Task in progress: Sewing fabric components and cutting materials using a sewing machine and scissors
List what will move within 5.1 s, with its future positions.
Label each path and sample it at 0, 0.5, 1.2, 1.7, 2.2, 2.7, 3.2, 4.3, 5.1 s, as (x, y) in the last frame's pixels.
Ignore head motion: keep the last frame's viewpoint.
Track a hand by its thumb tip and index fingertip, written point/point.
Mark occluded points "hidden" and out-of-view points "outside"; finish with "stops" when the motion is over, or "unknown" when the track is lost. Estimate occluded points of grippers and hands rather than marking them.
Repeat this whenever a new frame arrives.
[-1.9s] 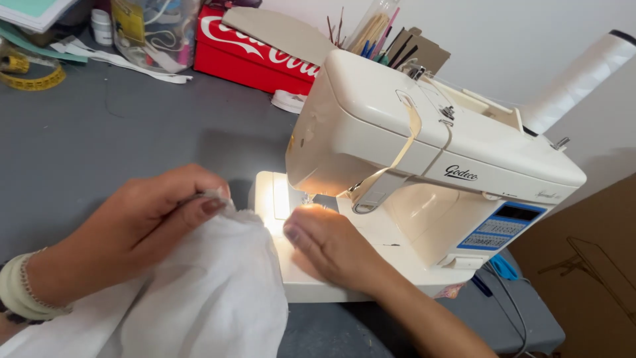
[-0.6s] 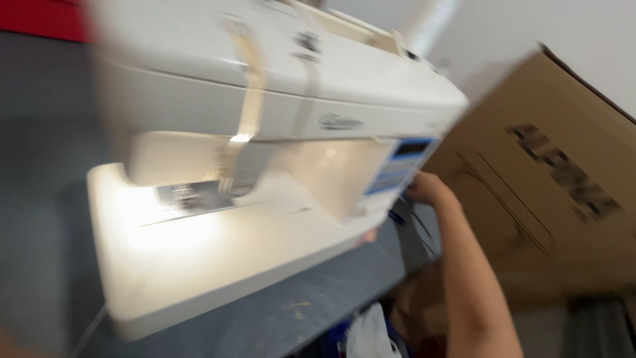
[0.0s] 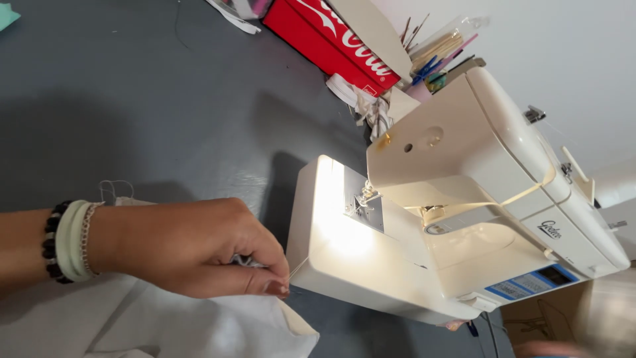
white and gray fabric piece: (169, 320) (157, 333) outside outside outside outside outside outside outside
blue-handled scissors: hidden (351, 314) (404, 339) stops
left hand: (279, 290)/(280, 300) (275, 304)/(277, 316) outside outside outside outside outside outside outside
right hand: (505, 338)/(502, 328) (359, 341)/(341, 330) outside/(418, 342) outside outside outside outside outside outside

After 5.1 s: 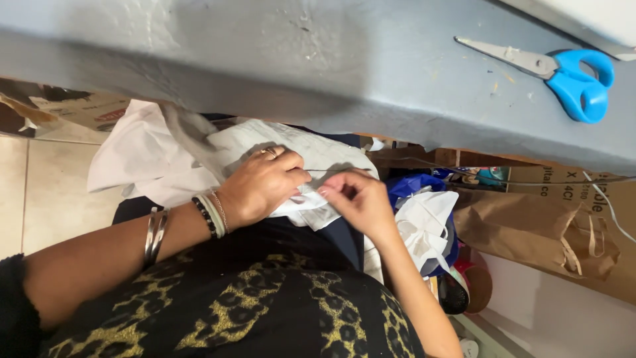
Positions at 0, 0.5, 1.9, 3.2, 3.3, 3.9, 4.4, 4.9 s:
left hand: (302, 191)/(299, 183) (297, 192)/(297, 182) (304, 214)/(287, 211) (307, 190)/(314, 172) (307, 188)/(314, 171) (306, 185)/(312, 165) (302, 171)/(312, 154) (304, 173)/(313, 157)
right hand: (317, 195)/(324, 187) (329, 190)/(333, 193) (315, 200)/(319, 192) (312, 198)/(319, 194) (314, 199)/(320, 193) (317, 205)/(321, 200) (304, 201)/(304, 198) (327, 227)/(333, 227)

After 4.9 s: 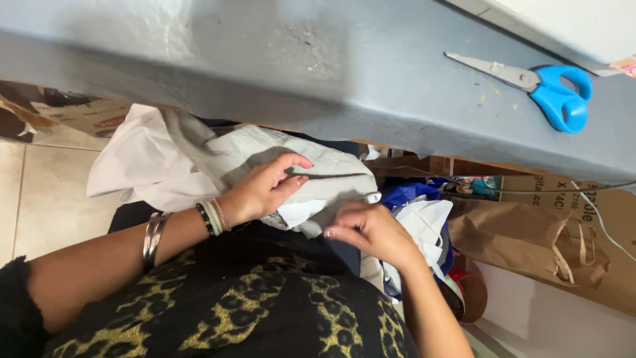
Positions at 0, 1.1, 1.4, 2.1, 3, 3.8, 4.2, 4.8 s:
left hand: (303, 179)/(311, 164) (306, 204)/(311, 170) (307, 198)/(320, 185) (304, 203)/(318, 188) (309, 197)/(319, 171) (308, 194)/(318, 175) (310, 201)/(320, 174) (308, 194)/(317, 173)
right hand: (325, 233)/(330, 233) (325, 205)/(329, 203) (324, 205)/(327, 205) (344, 200)/(342, 195) (315, 196)/(310, 189) (321, 222)/(324, 218) (318, 208)/(321, 197) (322, 205)/(326, 193)

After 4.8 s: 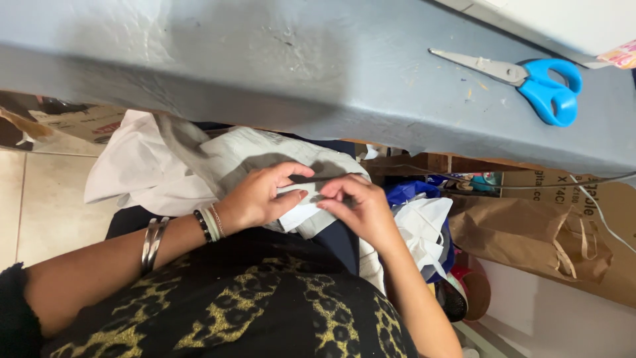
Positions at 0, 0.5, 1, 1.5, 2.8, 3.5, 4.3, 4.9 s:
left hand: (304, 195)/(313, 173) (301, 188)/(311, 169) (299, 186)/(310, 165) (303, 196)/(313, 186) (308, 182)/(313, 166) (297, 192)/(293, 193) (300, 191)/(304, 189) (300, 194)/(298, 193)
right hand: (318, 205)/(322, 193) (332, 194)/(332, 183) (333, 189)/(334, 181) (328, 193)/(329, 192) (312, 188)/(312, 188) (300, 212)/(301, 208) (325, 181)/(323, 173) (305, 198)/(309, 198)

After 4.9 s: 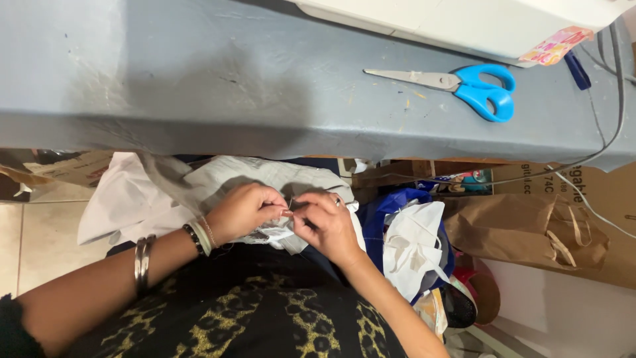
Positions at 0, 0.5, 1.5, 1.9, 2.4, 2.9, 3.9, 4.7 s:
left hand: (286, 213)/(284, 213) (283, 219)/(283, 217) (278, 210)/(279, 211) (268, 211)/(263, 214) (287, 215)/(290, 216) (283, 213)/(287, 212) (281, 213)/(283, 211) (281, 215)/(284, 218)
right hand: (290, 217)/(294, 216) (289, 217)/(296, 217) (297, 214)/(298, 213) (301, 219)/(305, 224) (288, 231)/(292, 230) (300, 190)/(296, 186) (291, 214)/(294, 212) (290, 214)/(296, 214)

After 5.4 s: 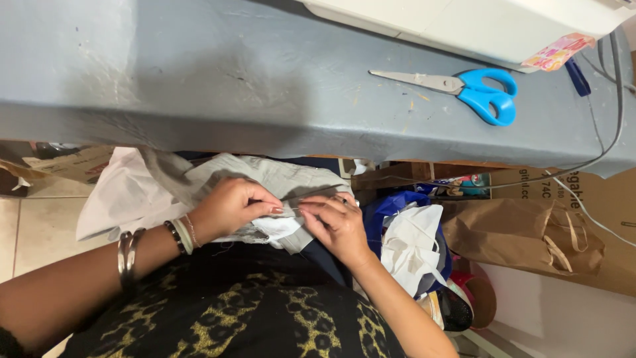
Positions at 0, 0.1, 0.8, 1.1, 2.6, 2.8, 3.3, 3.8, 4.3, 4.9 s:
white and gray fabric piece: (213, 179) (212, 179) (216, 184) (216, 180) (214, 182) (214, 183) (208, 177) (209, 180) (206, 180) (199, 179)
left hand: (276, 211)/(279, 209) (273, 209)/(275, 208) (288, 218)/(295, 214) (283, 206)/(286, 203) (282, 215)/(285, 211) (284, 216)/(288, 211) (267, 210)/(269, 211) (282, 222)/(285, 211) (270, 205)/(269, 206) (270, 207)/(264, 207)
right hand: (301, 211)/(299, 209) (305, 211)/(305, 211) (295, 209)/(297, 203) (305, 191)/(301, 185) (299, 214)/(294, 214) (286, 220)/(288, 213) (301, 215)/(303, 215) (295, 215)/(297, 214) (299, 214)/(298, 214) (300, 214)/(300, 213)

